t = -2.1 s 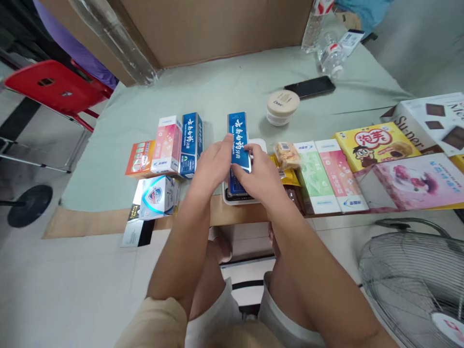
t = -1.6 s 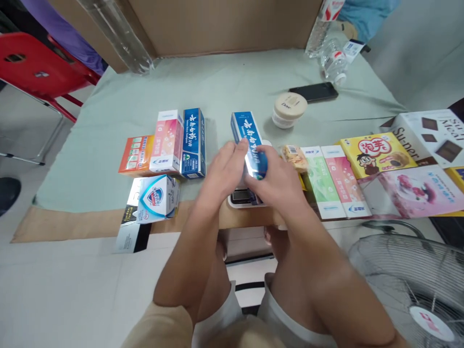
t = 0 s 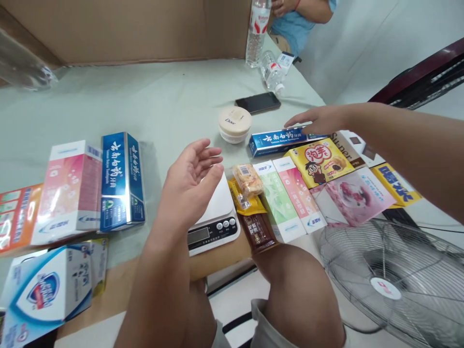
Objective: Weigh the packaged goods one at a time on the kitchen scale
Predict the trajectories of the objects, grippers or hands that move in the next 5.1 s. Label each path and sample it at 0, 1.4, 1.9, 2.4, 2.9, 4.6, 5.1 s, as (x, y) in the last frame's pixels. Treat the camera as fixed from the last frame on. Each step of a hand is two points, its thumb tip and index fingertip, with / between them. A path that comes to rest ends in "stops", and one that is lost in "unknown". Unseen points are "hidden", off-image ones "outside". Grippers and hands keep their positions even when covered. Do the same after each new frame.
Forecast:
blue toothpaste box: (121, 180) (111, 179) (112, 178) (139, 165) (188, 198) (297, 43) (277, 119)
left hand: (222, 164)/(213, 142) (130, 191)/(132, 180) (129, 188)/(137, 179) unknown
right hand: (289, 134)/(283, 129) (132, 181)/(149, 181) (140, 179)/(149, 188) (165, 163)/(179, 181) (202, 197)/(224, 196) (314, 96)/(300, 56) (296, 114)/(281, 111)

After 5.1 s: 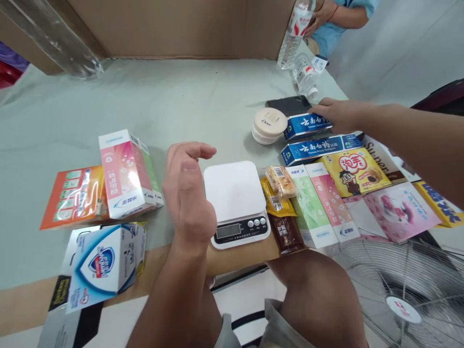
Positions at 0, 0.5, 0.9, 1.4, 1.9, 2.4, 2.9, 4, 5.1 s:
blue toothpaste box: (315, 124) (315, 132) stops
pink toothpaste box: (124, 174) (124, 174) (124, 174) (124, 174) (124, 174) (124, 174) (124, 174) (227, 189) (275, 142)
left hand: (182, 154)/(216, 159) (173, 154)/(208, 155) (170, 156)/(208, 156) (149, 153)/(195, 156) (145, 157)/(192, 152) (155, 150)/(191, 157) (179, 200)/(181, 194) (223, 217)/(226, 210) (306, 183)/(281, 136)
right hand: (332, 120)/(315, 115) (321, 127)/(305, 124) (314, 135)/(308, 126) (311, 128)/(327, 124) (307, 131)/(322, 123) (310, 119)/(321, 112) (203, 175)/(205, 171) (231, 217)/(235, 219) (347, 215)/(313, 188)

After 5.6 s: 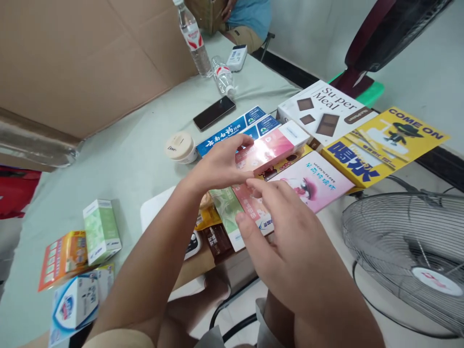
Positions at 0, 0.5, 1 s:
left hand: (257, 174)/(254, 148) (271, 183)/(264, 145) (282, 201)/(278, 175)
right hand: (243, 212)/(240, 187) (251, 222)/(260, 229) (264, 230)/(269, 235)

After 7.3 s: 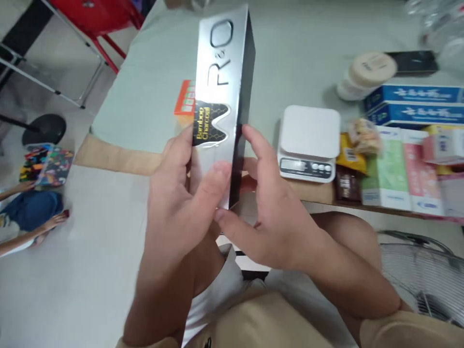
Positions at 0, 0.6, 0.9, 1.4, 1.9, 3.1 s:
silver R&O toothpaste box: (221, 111) (341, 123) (345, 122) (428, 92) outside outside
right hand: (214, 209)/(233, 127) (341, 162)/(331, 139) (357, 157)/(346, 129) outside outside outside/(463, 134)

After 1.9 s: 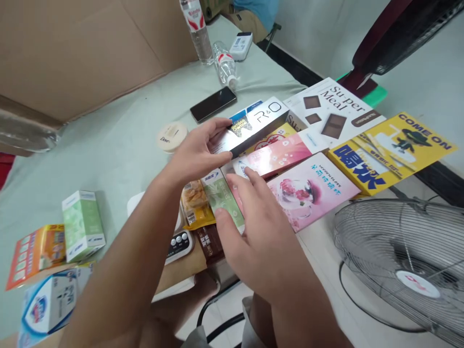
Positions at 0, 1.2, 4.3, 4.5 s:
silver R&O toothpaste box: (250, 126) (269, 137) (252, 156) (252, 156)
green toothpaste box: (83, 224) (83, 224) (137, 225) (157, 218)
left hand: (229, 156)/(236, 125) (249, 165)/(265, 140) outside/(53, 229) unknown
right hand: (220, 209)/(222, 181) (203, 224)/(229, 187) (85, 302)/(87, 297) (129, 285)/(131, 277)

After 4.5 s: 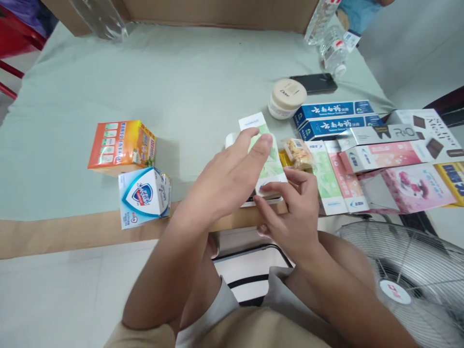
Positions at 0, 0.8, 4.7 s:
green toothpaste box: (262, 155) (264, 146) (373, 115)
orange soap pack: (122, 145) (122, 145) (236, 128)
right hand: (258, 195)/(260, 190) (294, 173)/(288, 167) (256, 168)/(251, 127)

